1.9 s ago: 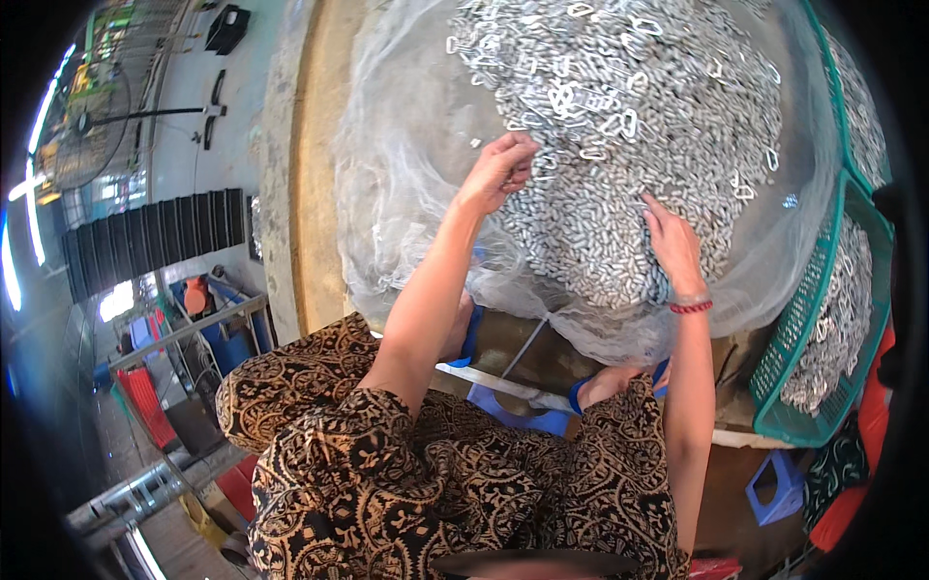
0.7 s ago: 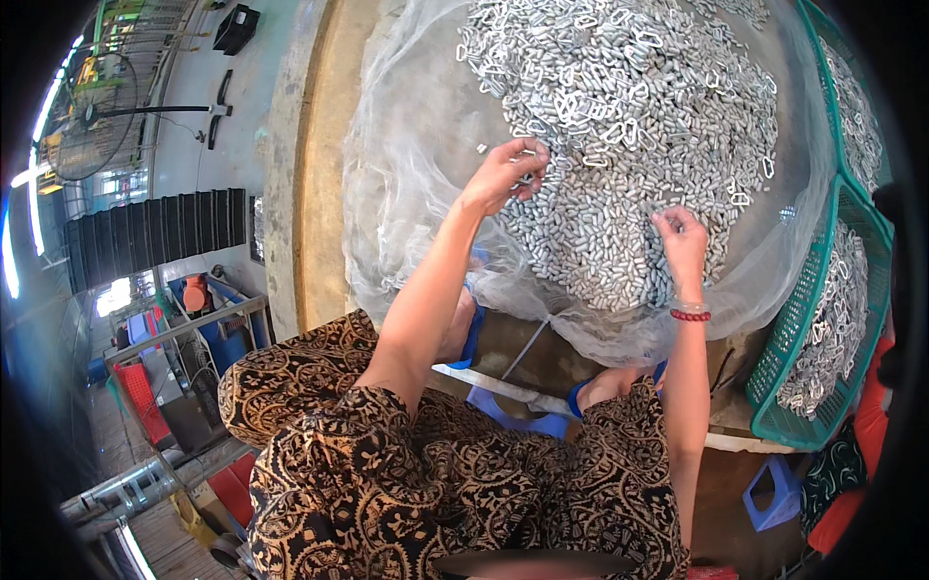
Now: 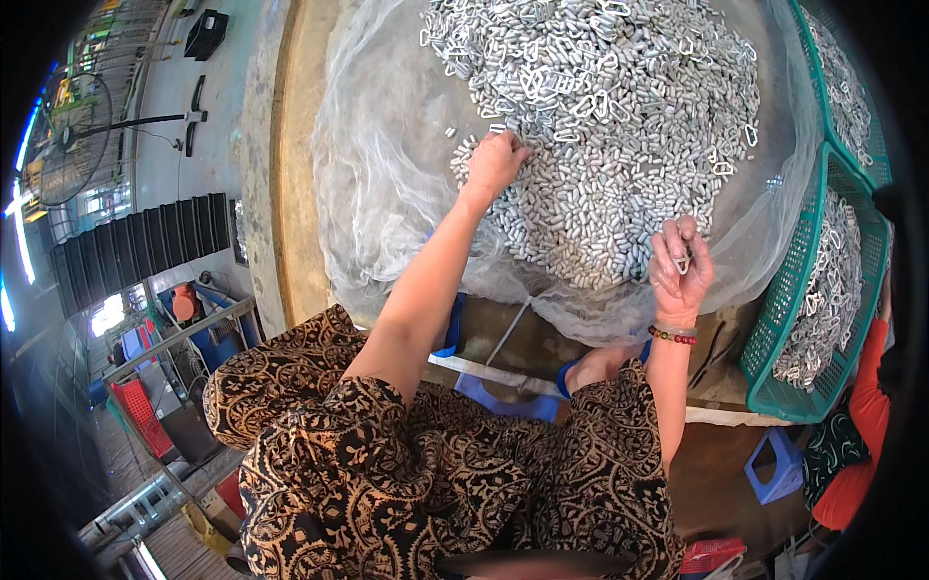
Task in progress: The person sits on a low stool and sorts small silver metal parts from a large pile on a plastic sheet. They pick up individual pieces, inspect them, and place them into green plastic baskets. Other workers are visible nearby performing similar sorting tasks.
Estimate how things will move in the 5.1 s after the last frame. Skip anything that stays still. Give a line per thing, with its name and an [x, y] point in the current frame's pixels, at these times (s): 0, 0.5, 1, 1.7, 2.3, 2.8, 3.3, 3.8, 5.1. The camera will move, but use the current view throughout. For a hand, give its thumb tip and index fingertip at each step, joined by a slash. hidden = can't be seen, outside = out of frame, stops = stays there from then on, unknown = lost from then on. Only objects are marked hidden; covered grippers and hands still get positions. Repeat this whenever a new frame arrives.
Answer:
bunch of silver metal buckles: [682, 261] [665, 259] [656, 246] [671, 263] [671, 267] [658, 272] hidden hidden hidden
bunch of silver metal buckles: [492, 143] [489, 139] hidden hidden hidden hidden [520, 120] hidden hidden
left hand: [530, 150]/[514, 147] [501, 123]/[496, 118] [551, 170]/[535, 159] [567, 153]/[554, 150] [565, 145]/[557, 140] [582, 152]/[562, 147] [527, 89]/[531, 103] [678, 261]/[685, 250] [597, 202]/[598, 169]
right hand: [696, 234]/[686, 234] [678, 234]/[658, 215] [667, 229]/[657, 197] [694, 239]/[664, 213] [714, 245]/[675, 210] [659, 229]/[650, 212] [613, 180]/[619, 180] [675, 217]/[652, 195] [611, 213]/[616, 180]

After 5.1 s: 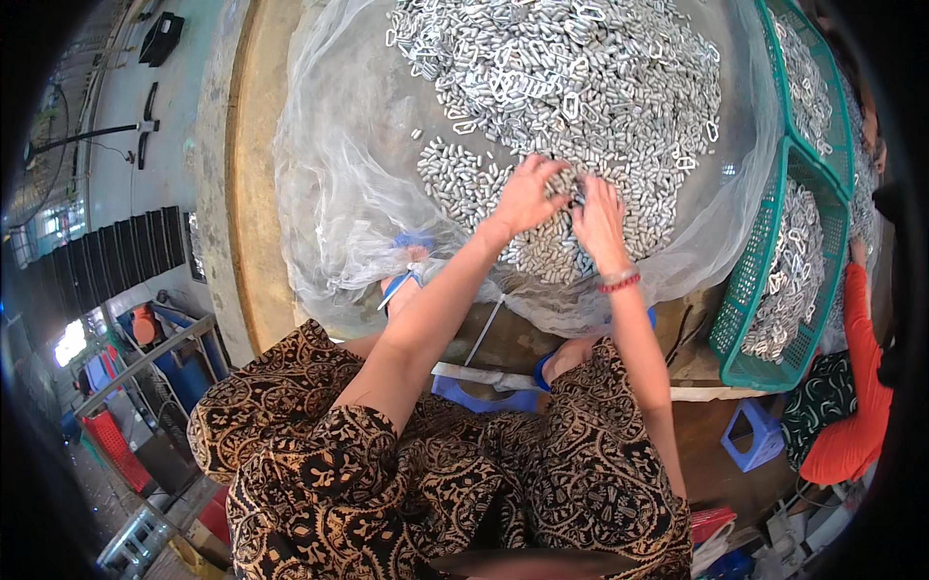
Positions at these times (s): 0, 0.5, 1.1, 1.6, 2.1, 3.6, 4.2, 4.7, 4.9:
bunch of silver metal buckles: hidden hidden hidden hidden [680, 163] [633, 233] hidden hidden hidden
left hand: [563, 198]/[563, 166] [548, 168]/[553, 159] [550, 170]/[528, 168] [559, 192]/[546, 183] [528, 155]/[510, 149] [537, 132]/[510, 118] [470, 139]/[485, 144] [440, 117]/[449, 100] [457, 107]/[454, 107]
right hand: [576, 208]/[580, 177] [633, 203]/[635, 193] [634, 180]/[627, 167] [589, 194]/[585, 185] [684, 161]/[672, 136] [645, 238]/[644, 225] [582, 164]/[590, 142] [507, 123]/[504, 107] [508, 154]/[508, 146]

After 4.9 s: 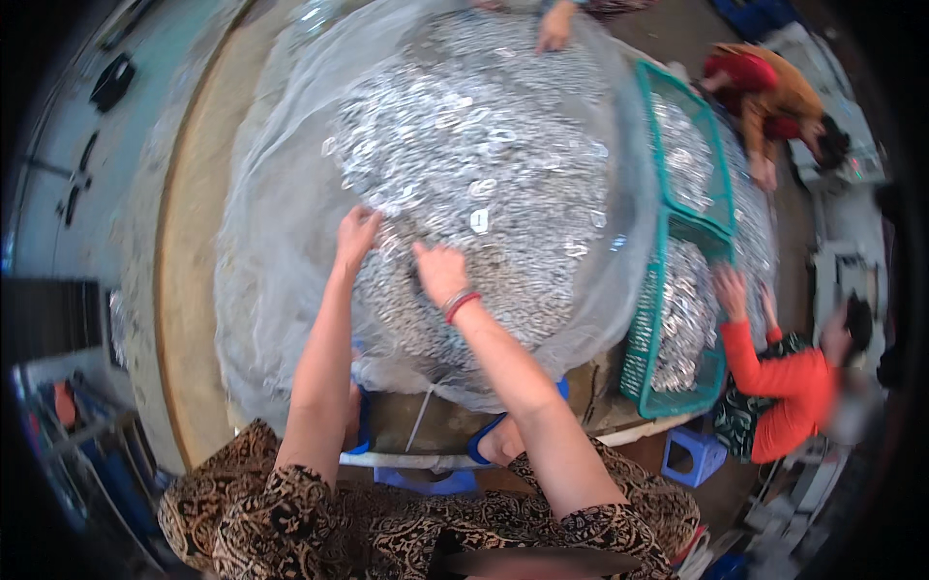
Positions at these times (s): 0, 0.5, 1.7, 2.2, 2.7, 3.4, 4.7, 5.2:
bunch of silver metal buckles: hidden hidden [545, 334] [567, 316] [511, 314] [516, 312] [505, 307] [506, 323]
bunch of silver metal buckles: hidden hidden [447, 322] [430, 315] [415, 309] [406, 306] hidden [409, 303]
left hand: [383, 218]/[379, 218] [428, 301]/[424, 286] [437, 276]/[448, 298] [472, 302]/[463, 292] [432, 296]/[435, 288] [421, 283]/[420, 286] [436, 295]/[427, 291] [410, 267]/[424, 271]
right hand: [425, 260]/[425, 254] [459, 295]/[465, 296] [560, 313]/[526, 319] [555, 312]/[544, 298] [520, 302]/[509, 285] [525, 297]/[521, 300] [507, 301]/[503, 294] [513, 299]/[506, 301]

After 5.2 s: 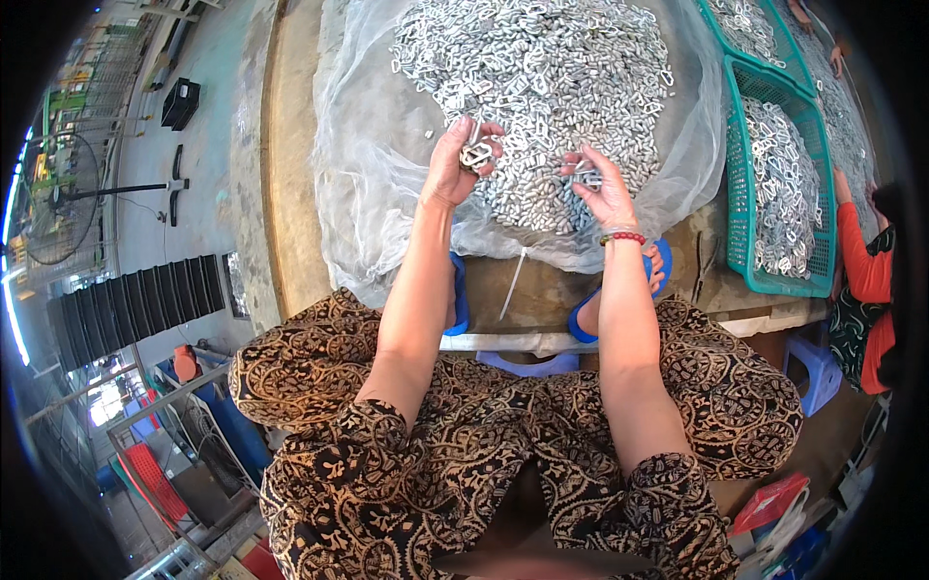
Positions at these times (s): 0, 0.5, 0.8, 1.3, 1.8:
bunch of silver metal buckles: [586, 177] [582, 162] stops
bunch of silver metal buckles: [476, 155] [480, 150] [481, 153] [483, 157] [594, 144]
left hand: [468, 121]/[485, 125] [474, 117]/[483, 125] [507, 161]/[493, 153] [486, 125]/[493, 134] [597, 149]/[598, 136]
right hand: [587, 150]/[581, 154] [558, 152]/[560, 156] [540, 163]/[549, 153] [591, 151]/[582, 135] [608, 137]/[590, 120]

